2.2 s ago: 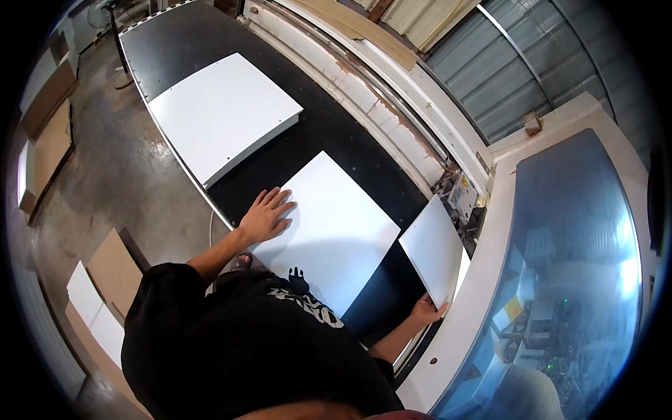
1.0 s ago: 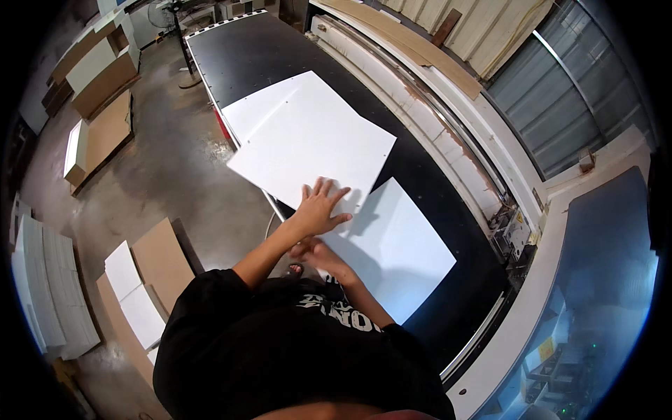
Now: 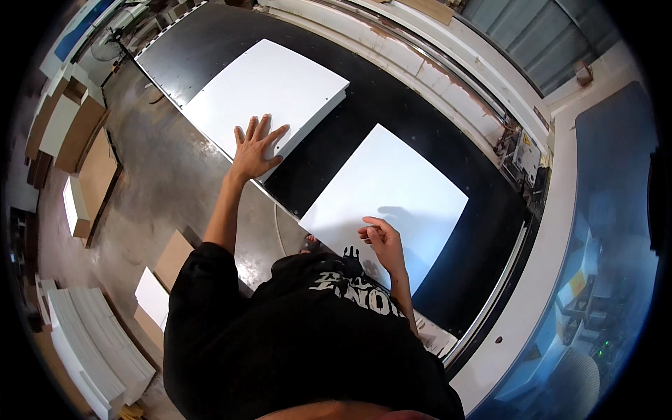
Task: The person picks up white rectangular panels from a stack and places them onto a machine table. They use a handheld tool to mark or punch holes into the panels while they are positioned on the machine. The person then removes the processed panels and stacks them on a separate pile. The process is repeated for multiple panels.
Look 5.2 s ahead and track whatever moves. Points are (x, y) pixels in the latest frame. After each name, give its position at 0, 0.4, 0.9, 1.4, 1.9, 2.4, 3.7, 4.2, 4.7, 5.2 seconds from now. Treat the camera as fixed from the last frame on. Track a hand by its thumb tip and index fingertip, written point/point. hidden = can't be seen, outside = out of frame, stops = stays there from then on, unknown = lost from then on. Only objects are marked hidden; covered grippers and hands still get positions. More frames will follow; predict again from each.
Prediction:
white panel: (386, 208) (409, 208) (465, 223) (505, 220) (509, 220) (510, 226) (512, 225) (510, 226) (513, 229) (523, 246)
left hand: (278, 161)/(285, 128) (337, 213)/(345, 184) (402, 222)/(409, 198) (457, 237)/(469, 219) unknown
right hand: (369, 228)/(364, 219) (381, 241)/(377, 231) (414, 262)/(427, 252) (455, 255)/(475, 247) (473, 263)/(491, 254) (477, 268)/(498, 263) (471, 257)/(496, 270) (470, 257)/(493, 271) (483, 255)/(496, 264) (490, 266)/(497, 271)

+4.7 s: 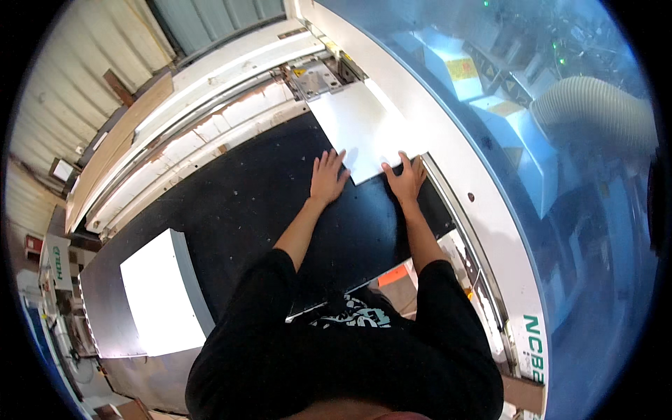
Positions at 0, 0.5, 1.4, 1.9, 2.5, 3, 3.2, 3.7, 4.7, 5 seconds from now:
white panel: (364, 128) (390, 122) (390, 122) (390, 122) hidden hidden hidden hidden hidden hidden
stack of white panels: (164, 293) (164, 293) (181, 281) (182, 282) (198, 318) (201, 313) (202, 312) (186, 318) (140, 337) (141, 371)
left hand: (349, 172)/(342, 152) (336, 244)/(333, 225) (152, 324)/(160, 331) (160, 332)/(174, 340) (179, 365)/(191, 355) (181, 360)/(188, 349) (182, 361)/(191, 351) (169, 358)/(177, 346) (137, 362)/(142, 353) (154, 398)/(157, 390)
right hand: (384, 165)/(403, 153) (400, 161)/(410, 153) (224, 275)/(229, 260) (205, 277)/(212, 259) (211, 292)/(210, 279) (194, 274)/(205, 253) (187, 281)/(198, 263) (163, 321)/(171, 304) (125, 355)/(130, 346) (124, 377)/(128, 370)

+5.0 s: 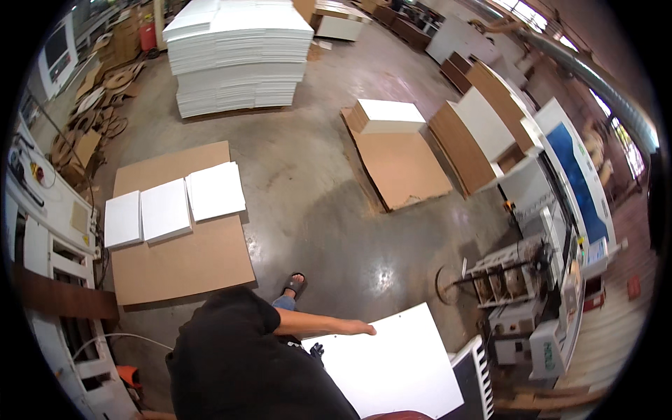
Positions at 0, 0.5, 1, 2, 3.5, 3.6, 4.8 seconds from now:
stack of white panels: (388, 367) (371, 200) (363, 128) (328, 65) (246, 36) (246, 36) (253, 30)
left hand: (375, 333)/(373, 335) (330, 181)/(327, 183) (327, 119)/(319, 127) (302, 58)/(303, 67) (232, 40)/(229, 53) (232, 40)/(229, 53) (228, 28)/(218, 29)
right hand: (414, 376)/(411, 372) (427, 235)/(415, 230) (408, 139)/(399, 144) (359, 66)/(354, 73) (254, 25)/(253, 25) (254, 25)/(253, 25) (271, 25)/(276, 24)

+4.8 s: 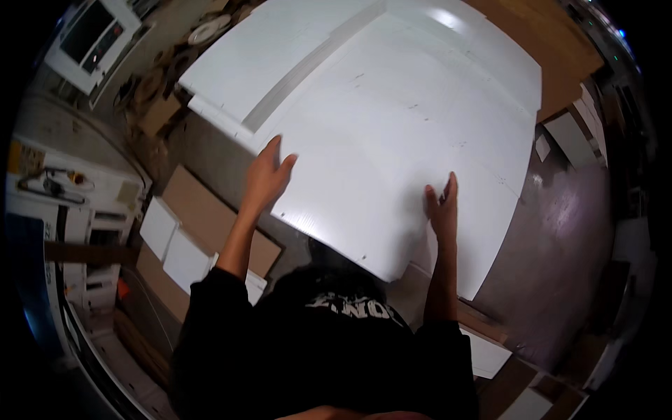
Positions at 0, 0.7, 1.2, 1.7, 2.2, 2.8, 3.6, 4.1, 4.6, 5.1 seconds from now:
stack of white panels: (360, 192) (370, 189) (361, 186) (370, 174) (394, 87) (413, 57) (404, 58) (403, 51) stops
left hand: (294, 157)/(276, 137) (312, 204)/(292, 170) (291, 217)/(284, 206) (296, 202)/(279, 203) (333, 87)/(304, 97) (367, 37)/(355, 50) (357, 77)/(349, 85) (366, 64)/(355, 69) (363, 70)/(343, 62) (359, 66)/(339, 57)
right hand: (428, 187)/(452, 175) (461, 206)/(466, 209) (454, 218)/(453, 220) (441, 217)/(454, 225) (457, 130)/(471, 152) (455, 81)/(457, 103) (447, 100)/(454, 117) (437, 93)/(441, 105) (444, 72)/(444, 90) (438, 70)/(440, 81)

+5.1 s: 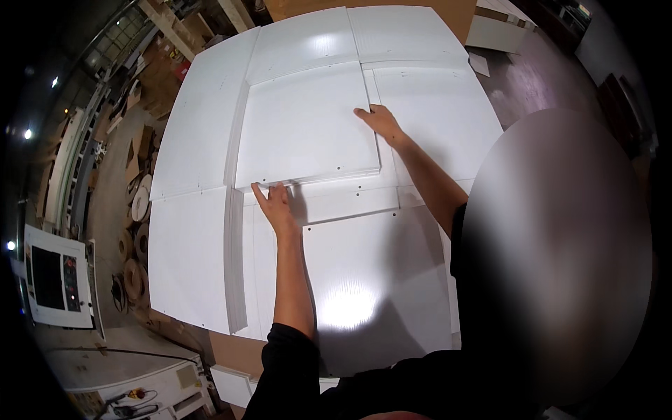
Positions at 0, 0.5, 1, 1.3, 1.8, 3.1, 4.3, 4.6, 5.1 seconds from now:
smaller stack of white panels: (373, 292) (373, 292) (373, 292) (373, 292) (360, 295) (325, 152) (304, 119) (308, 112) (307, 121)
left hand: (279, 184)/(256, 184) (280, 187)/(255, 178) (289, 180)/(271, 174) (276, 304)/(260, 290) (297, 340)/(300, 345) (254, 196)/(263, 217) (275, 160)/(273, 169) (266, 188)/(260, 188) (260, 289)/(249, 275)
right hand: (354, 112)/(364, 118) (361, 119)/(382, 118) (375, 155)/(389, 142) (446, 239)/(452, 223) (437, 264)/(452, 246) (395, 142)/(403, 146) (356, 102)/(366, 110) (354, 91)/(361, 103) (365, 156)/(371, 141)

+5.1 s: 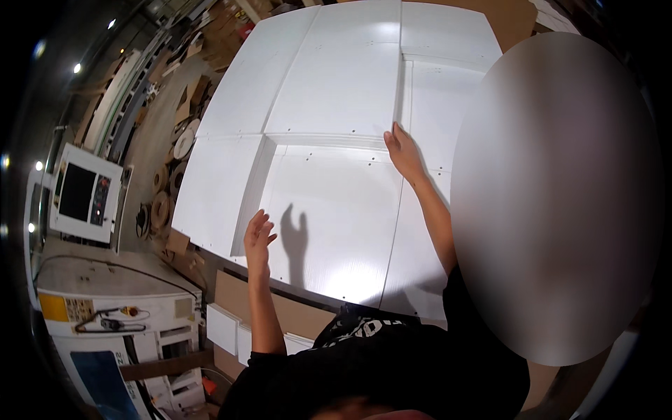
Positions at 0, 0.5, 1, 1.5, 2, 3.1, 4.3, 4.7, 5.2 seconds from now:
left hand: (267, 223)/(262, 211) (207, 292)/(202, 276) unknown
right hand: (385, 133)/(396, 122) (391, 130)/(405, 119) (333, 331)/(326, 322) (366, 378)/(359, 370) (353, 419)/(346, 416) outside (267, 419)/(270, 417) outside (266, 419)/(270, 419)

